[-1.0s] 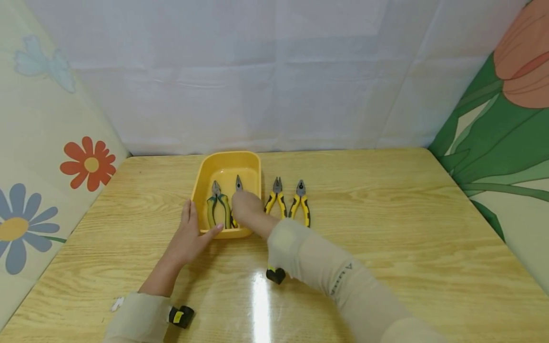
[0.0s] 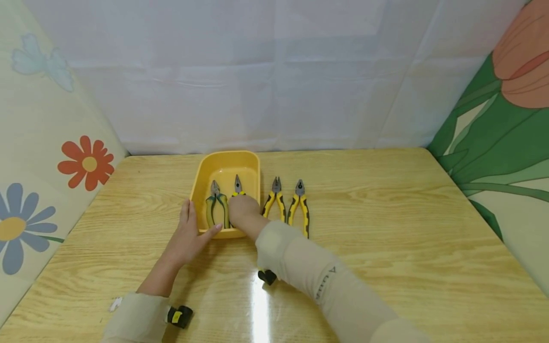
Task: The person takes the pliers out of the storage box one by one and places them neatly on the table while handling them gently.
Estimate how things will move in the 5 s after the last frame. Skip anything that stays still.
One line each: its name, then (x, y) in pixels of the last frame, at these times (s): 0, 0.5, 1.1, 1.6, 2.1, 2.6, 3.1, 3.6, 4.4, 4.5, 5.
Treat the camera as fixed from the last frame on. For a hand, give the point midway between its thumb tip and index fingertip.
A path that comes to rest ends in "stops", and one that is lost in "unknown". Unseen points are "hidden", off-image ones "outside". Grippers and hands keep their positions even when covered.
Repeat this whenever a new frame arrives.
yellow and black needle-nose pliers: (238, 194) (238, 194) (230, 197) (230, 197) (231, 196) (231, 196) (231, 191) (228, 188) (234, 183) stops
right hand: (235, 213) (236, 214) (238, 209) (238, 208) (236, 208) (239, 205) (245, 200) (241, 203) (247, 197) stops

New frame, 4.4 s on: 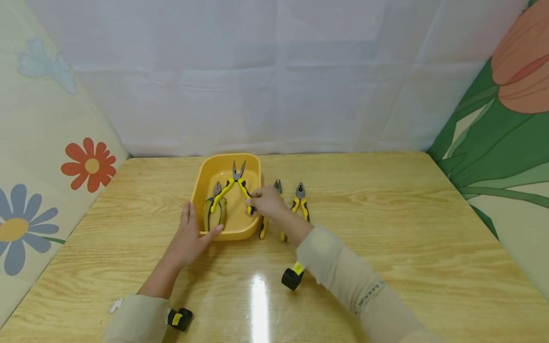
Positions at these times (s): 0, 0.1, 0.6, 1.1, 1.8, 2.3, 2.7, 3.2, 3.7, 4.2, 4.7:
yellow and black needle-nose pliers: (235, 186) (235, 186) (236, 185) (242, 186) (248, 188) (254, 190) (258, 192) (264, 195) (268, 197) (274, 199) (279, 200)
right hand: (248, 200) (248, 200) (251, 200) (257, 201) (264, 203) (270, 208) (274, 209) (280, 214) (286, 214) (291, 216) (295, 217)

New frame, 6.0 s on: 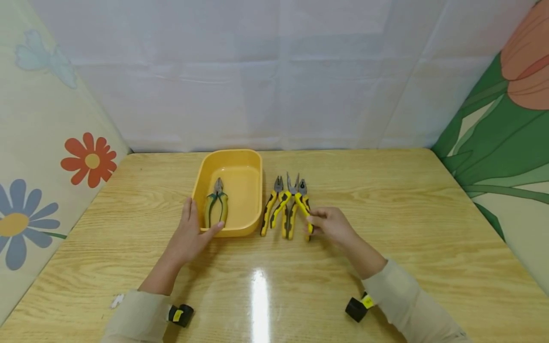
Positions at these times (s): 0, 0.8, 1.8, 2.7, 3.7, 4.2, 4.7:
yellow and black needle-nose pliers: (293, 199) (300, 200) (309, 201) (318, 201) (326, 204) (329, 205) (331, 206)
right hand: (311, 217) (317, 218) (327, 218) (337, 219) (345, 219) (348, 221) (350, 222)

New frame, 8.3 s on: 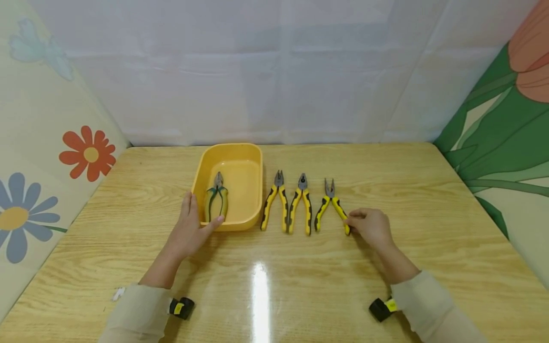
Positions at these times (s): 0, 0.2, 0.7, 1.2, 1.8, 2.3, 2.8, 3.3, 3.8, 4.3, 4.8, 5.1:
right hand: (351, 218) (354, 216) (352, 213) (345, 211) (330, 210) (321, 208) (305, 210) (295, 210) (285, 211) (275, 211) (265, 207) (261, 205)

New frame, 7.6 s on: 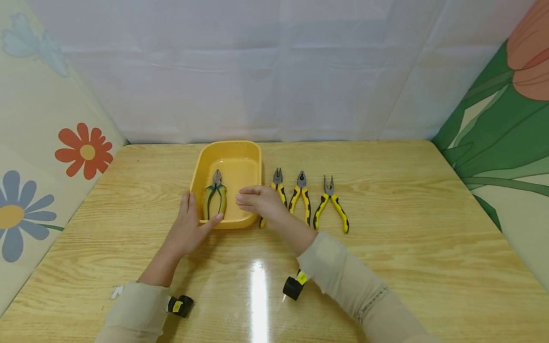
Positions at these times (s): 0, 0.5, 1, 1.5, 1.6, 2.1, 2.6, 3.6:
right hand: (239, 195) (234, 195) (229, 194) (226, 194) (226, 194) (225, 192) (223, 191) (220, 194)

